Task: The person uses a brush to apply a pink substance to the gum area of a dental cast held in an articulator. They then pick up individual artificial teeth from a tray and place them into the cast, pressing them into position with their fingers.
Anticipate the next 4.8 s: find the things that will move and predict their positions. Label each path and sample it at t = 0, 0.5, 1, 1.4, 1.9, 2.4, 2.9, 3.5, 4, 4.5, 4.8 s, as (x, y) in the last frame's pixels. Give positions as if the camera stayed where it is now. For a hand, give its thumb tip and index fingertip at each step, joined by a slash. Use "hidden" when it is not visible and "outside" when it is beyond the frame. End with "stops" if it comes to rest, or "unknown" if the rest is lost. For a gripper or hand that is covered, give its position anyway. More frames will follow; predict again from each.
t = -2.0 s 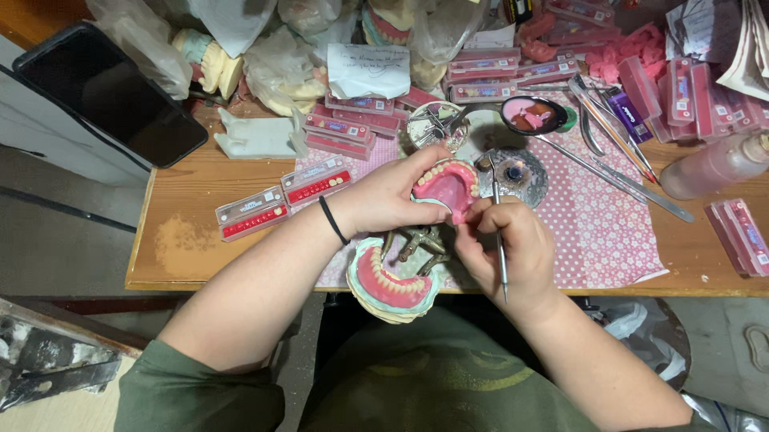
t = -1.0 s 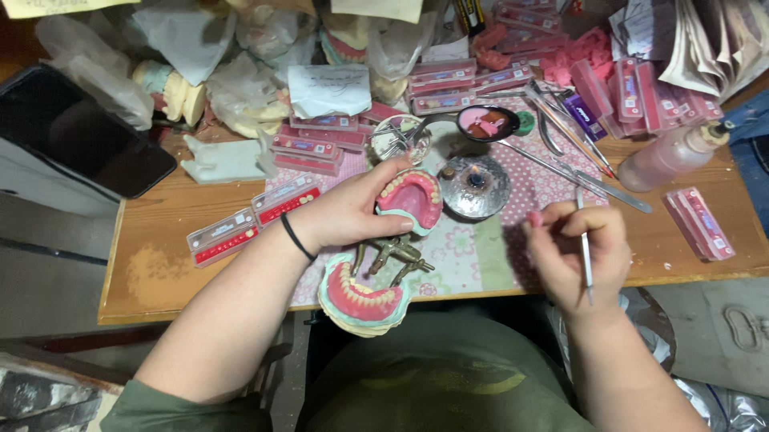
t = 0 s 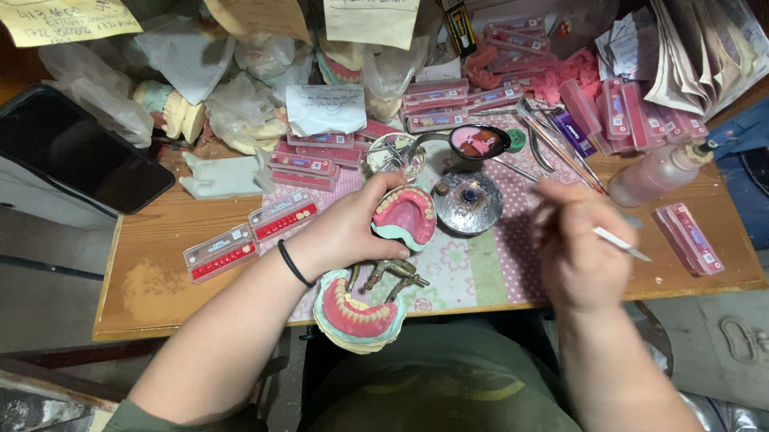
slim metal wax tool: (591, 228) (535, 209) (533, 205) (537, 207) (539, 209) (538, 209) (539, 210) (539, 210) (509, 244) (497, 239) (497, 239)
left hand: (405, 259)/(402, 184) (405, 251)/(403, 186) (410, 259)/(418, 197) (409, 258)/(421, 203) (406, 259)/(420, 205) (407, 258)/(419, 207) (406, 259)/(417, 212) (405, 260)/(419, 212) (403, 260)/(415, 200) stops
right hand: (571, 205)/(541, 190) (536, 203)/(522, 197) (544, 197)/(524, 195) (549, 200)/(529, 199) (549, 201)/(529, 199) (544, 202)/(531, 201) (544, 202)/(531, 200) (545, 202)/(531, 201) (521, 243)/(498, 236) (507, 238)/(485, 233) (509, 236)/(487, 233)

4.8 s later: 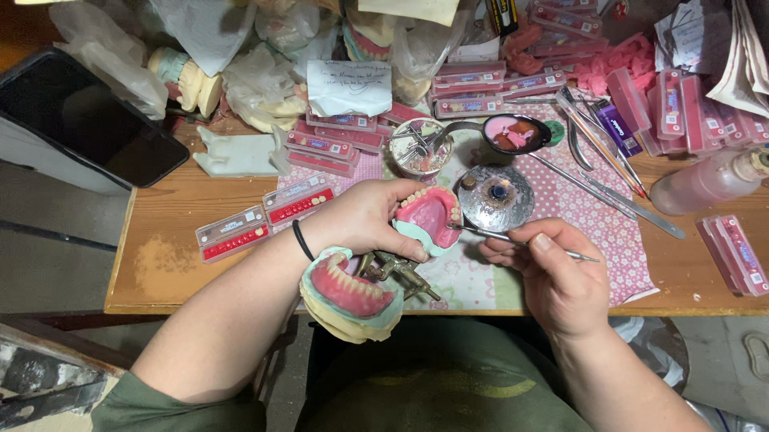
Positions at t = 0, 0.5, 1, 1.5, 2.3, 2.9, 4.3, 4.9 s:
slim metal wax tool: (525, 244) (532, 247) (524, 248) (531, 249) (532, 251) (604, 153) (532, 257) (566, 244)
left hand: (417, 257)/(436, 192) (420, 257)/(439, 192) (420, 255)/(442, 193) (418, 254)/(439, 189) (421, 256)/(441, 195) (420, 263)/(441, 206) (418, 260)/(438, 196) (419, 261)/(441, 209)
right hand: (538, 242)/(513, 235) (544, 248)/(520, 238) (537, 253)/(517, 242) (543, 254)/(524, 244) (540, 258)/(521, 248) (622, 142)/(601, 139) (536, 265)/(516, 257) (562, 249)/(542, 239)

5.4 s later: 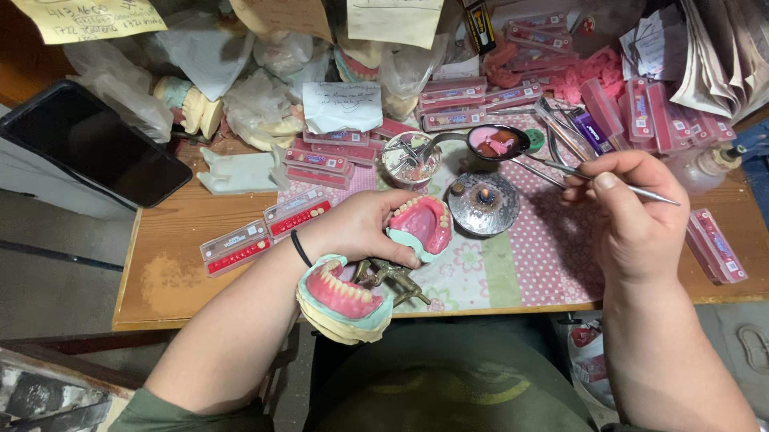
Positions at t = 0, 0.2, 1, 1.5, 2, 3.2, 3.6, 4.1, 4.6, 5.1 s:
metal articulator with pink denture casts: (375, 270) (375, 273) (236, 284) (270, 277) (276, 274) (286, 270) (336, 262) (356, 250) stops
slim metal wax tool: (603, 181) (620, 183) (579, 221) (561, 216) stops
left hand: (416, 266)/(435, 209) (415, 265)/(427, 205) (257, 251)/(216, 200) (275, 251)/(235, 201) (280, 248)/(241, 200) (288, 242)/(245, 198) (333, 229)/(279, 184) (350, 218)/(295, 176) (348, 215)/(293, 177) (347, 218)/(298, 181)
right hand: (597, 175)/(591, 169) (622, 188)/(605, 177) (547, 231)/(531, 230) (305, 211)/(303, 205) (314, 206)/(308, 203) (334, 211)/(332, 200) (339, 190)/(341, 171) (345, 182)/(345, 165) (357, 182)/(351, 170) (353, 185)/(352, 184)

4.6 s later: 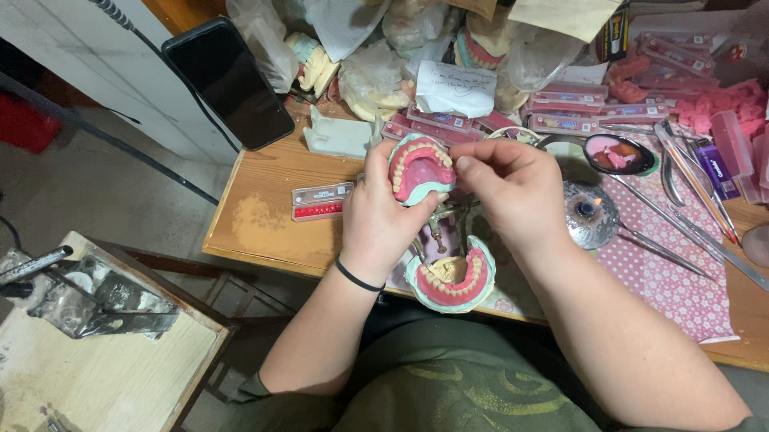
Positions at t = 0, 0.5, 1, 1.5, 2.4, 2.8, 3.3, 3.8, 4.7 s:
metal articulator with pink denture casts: (439, 227) (440, 230) (439, 233) (438, 234) (435, 235) (435, 235) (433, 233) (432, 231) (460, 238)
left hand: (439, 194)/(395, 147) (437, 197)/(399, 152) (437, 202)/(399, 156) (438, 202)/(399, 155) (433, 206)/(399, 157) (433, 203)/(399, 153) (436, 203)/(400, 152) (435, 202)/(399, 151) (426, 197)/(456, 166)
right hand: (459, 163)/(455, 150) (455, 165)/(456, 164) (459, 166)/(456, 169) (456, 169)/(454, 170) (455, 170)/(454, 175) (454, 170)/(453, 174) (455, 171)/(453, 172) (455, 168)/(451, 167) (482, 309)/(534, 198)

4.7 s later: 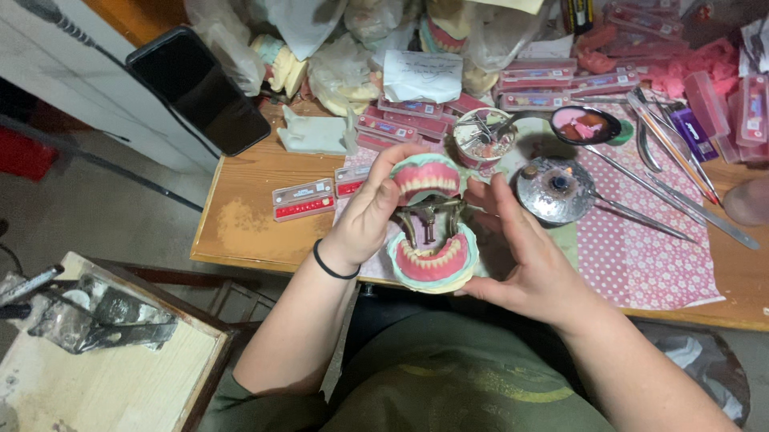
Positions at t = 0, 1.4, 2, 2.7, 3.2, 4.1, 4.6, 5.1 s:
metal articulator with pink denture casts: (430, 223) (452, 230) stops
left hand: (388, 185)/(421, 152) (465, 276)/(458, 192) (458, 273)/(457, 186) (426, 289)/(456, 184) (462, 212)/(484, 191) (442, 193)/(474, 186) (446, 198)/(478, 187) (446, 200)/(478, 190)
right hand: (460, 292)/(499, 177) (483, 274)/(498, 194) (486, 274)/(502, 194) (486, 270)/(497, 233) (479, 274)/(491, 243) (476, 220)/(485, 215) (476, 216)/(483, 215) (476, 213)/(482, 216)

